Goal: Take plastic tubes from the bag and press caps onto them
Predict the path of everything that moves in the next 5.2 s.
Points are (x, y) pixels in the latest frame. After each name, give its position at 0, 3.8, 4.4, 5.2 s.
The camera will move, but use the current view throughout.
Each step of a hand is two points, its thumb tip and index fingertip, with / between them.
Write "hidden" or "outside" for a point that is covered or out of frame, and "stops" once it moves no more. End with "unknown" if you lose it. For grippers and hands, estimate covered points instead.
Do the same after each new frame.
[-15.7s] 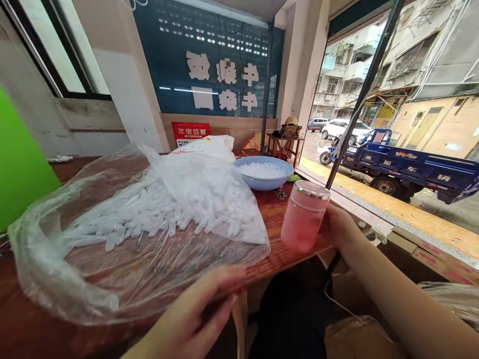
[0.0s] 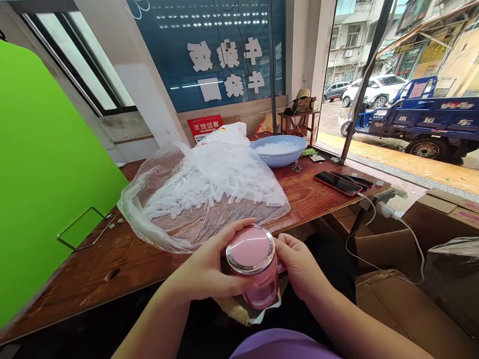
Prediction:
pink mug: (259, 283) (260, 158) stops
pink lid with silver rim: (251, 248) (312, 137) stops
clear plastic bag of tubes: (204, 192) (199, 184) (207, 192) (179, 193)
left hand: (254, 287)/(253, 223) (210, 245)/(216, 231) (161, 197)/(157, 195) (137, 220)/(139, 208)
right hand: (268, 238)/(283, 254) (229, 213)/(229, 214) (179, 211)/(178, 203) (197, 211)/(195, 205)

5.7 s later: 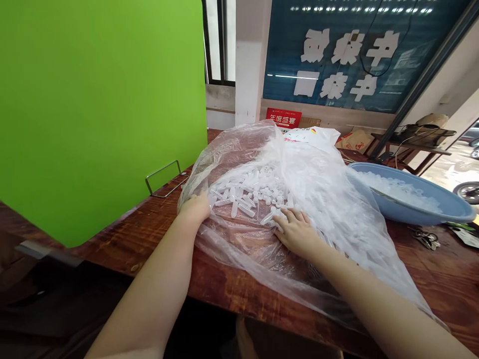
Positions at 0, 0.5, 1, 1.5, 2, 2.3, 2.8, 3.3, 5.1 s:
clear plastic bag of tubes: (288, 214) (301, 218) (304, 221) (320, 232) stops
handful of translucent plastic tubes: hidden hidden hidden hidden hidden (225, 191) (308, 283) hidden hidden
translucent plastic tube: hidden hidden hidden hidden hidden hidden (318, 283) (342, 340) (343, 316)
small clear plastic cap: hidden hidden (324, 293) (324, 300) (323, 299) (323, 298) (344, 298) (363, 348) (366, 327)
left hand: (209, 203)/(205, 195) (215, 197)/(209, 191) (219, 200)/(214, 193) (217, 201)/(214, 195) (225, 197)/(222, 191) (231, 197)/(227, 193) (315, 287)/(315, 282) outside/(338, 349) unknown
right hand: (277, 230)/(273, 218) (276, 234)/(274, 237) (326, 301)/(321, 287) (326, 306)/(320, 296) (326, 304)/(319, 297) (326, 304)/(319, 296) (347, 309)/(340, 292) outside/(348, 343) (355, 339)/(348, 315)

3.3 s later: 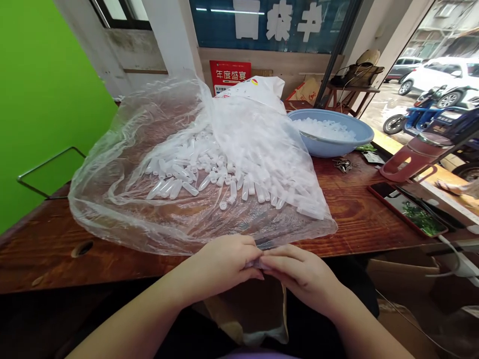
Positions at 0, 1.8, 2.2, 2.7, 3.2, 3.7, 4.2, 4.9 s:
handful of translucent plastic tubes: hidden hidden hidden hidden (223, 346) (232, 324) (221, 338) (214, 332)
translucent plastic tube: (253, 263) (242, 248) (244, 273) (252, 302) (249, 351) (254, 326) (250, 334) (245, 335)
small clear plastic cap: (263, 263) (261, 249) (263, 273) (265, 300) (261, 350) (264, 318) (262, 331) (257, 335)
right hand: (271, 270)/(254, 264) (250, 260)/(248, 245) (258, 303)/(244, 275) (254, 317)/(249, 295) outside/(247, 338) (249, 336)/(259, 327) (259, 325)/(263, 338) (244, 355)/(256, 329)

